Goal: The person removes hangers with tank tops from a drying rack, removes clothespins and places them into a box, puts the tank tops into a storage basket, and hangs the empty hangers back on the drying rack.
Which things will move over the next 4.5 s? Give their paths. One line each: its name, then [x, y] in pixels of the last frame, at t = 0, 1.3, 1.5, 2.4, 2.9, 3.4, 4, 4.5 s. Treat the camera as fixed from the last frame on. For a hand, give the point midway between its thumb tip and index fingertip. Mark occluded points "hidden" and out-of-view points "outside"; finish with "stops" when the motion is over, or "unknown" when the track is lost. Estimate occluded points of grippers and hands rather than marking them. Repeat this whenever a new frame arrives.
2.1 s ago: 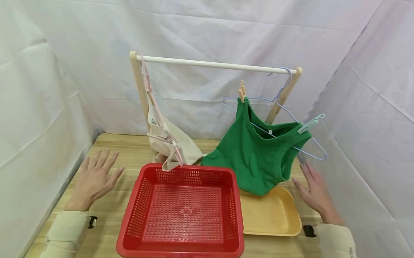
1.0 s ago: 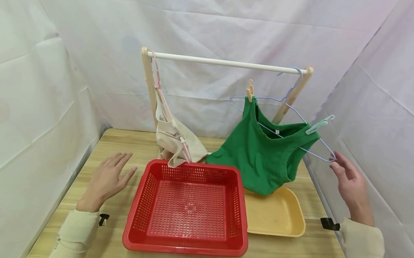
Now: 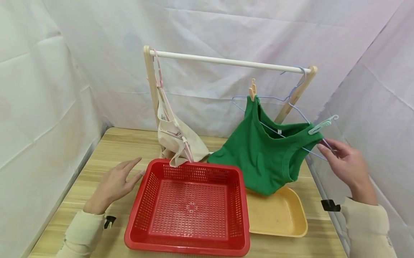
blue wire hanger: [288, 104] [287, 103] [287, 104] [288, 102] [285, 101] [284, 99] [281, 99] [280, 100]
orange clothespin: [253, 91] [254, 90] [254, 90] [253, 90] [250, 87] [248, 84] [241, 84] [235, 83]
left hand: [140, 167] [148, 178] [149, 178] unknown
right hand: [324, 145] [312, 139] [312, 139] [316, 137] [316, 137] [314, 134] [313, 136] [314, 138]

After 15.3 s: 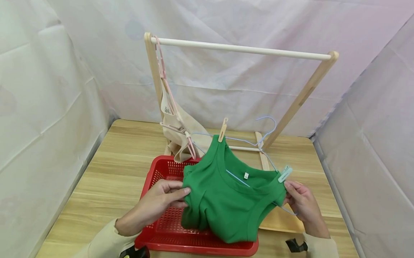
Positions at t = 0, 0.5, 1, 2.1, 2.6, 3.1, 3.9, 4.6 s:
green tank top: [228, 196] [225, 200] [221, 201] stops
blue wire hanger: [259, 147] [254, 152] [246, 153] [237, 151] stops
orange clothespin: [223, 130] [218, 138] [210, 143] [205, 144] [204, 143] [204, 143] [204, 141] [200, 141]
mint green clothespin: [285, 174] [282, 178] [274, 177] [264, 170] stops
left hand: [193, 193] [185, 189] [179, 186] [177, 183] [177, 179] [188, 166] [204, 151] [202, 137]
right hand: [285, 187] [281, 191] [274, 191] [263, 181] stops

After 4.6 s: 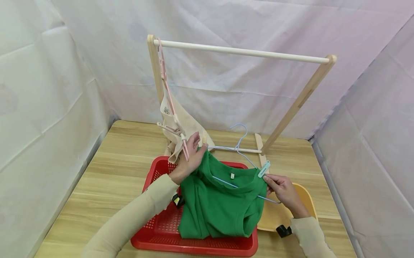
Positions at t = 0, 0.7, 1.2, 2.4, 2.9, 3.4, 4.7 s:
orange clothespin: [201, 142] [201, 142] [204, 139] [208, 146] [212, 148] [212, 153] [234, 163]
left hand: [202, 137] [205, 135] [206, 136] [212, 146] [215, 152] [220, 153] [240, 165]

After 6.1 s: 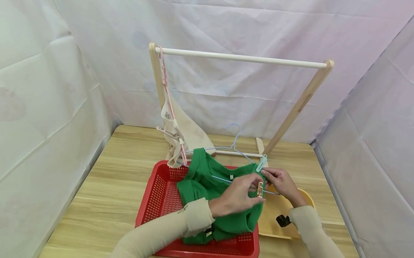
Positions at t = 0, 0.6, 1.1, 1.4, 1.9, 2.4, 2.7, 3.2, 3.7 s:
green tank top: [215, 193] [217, 194] [217, 194] [217, 194] [218, 195] [217, 195] [217, 195] [214, 191] [223, 203]
orange clothespin: [260, 190] [266, 199] [266, 200] [267, 203] [267, 204] [266, 214] [265, 220] stops
left hand: [266, 194] [270, 201] [270, 203] [271, 206] [272, 207] [271, 208] [272, 206] [262, 194] [234, 169]

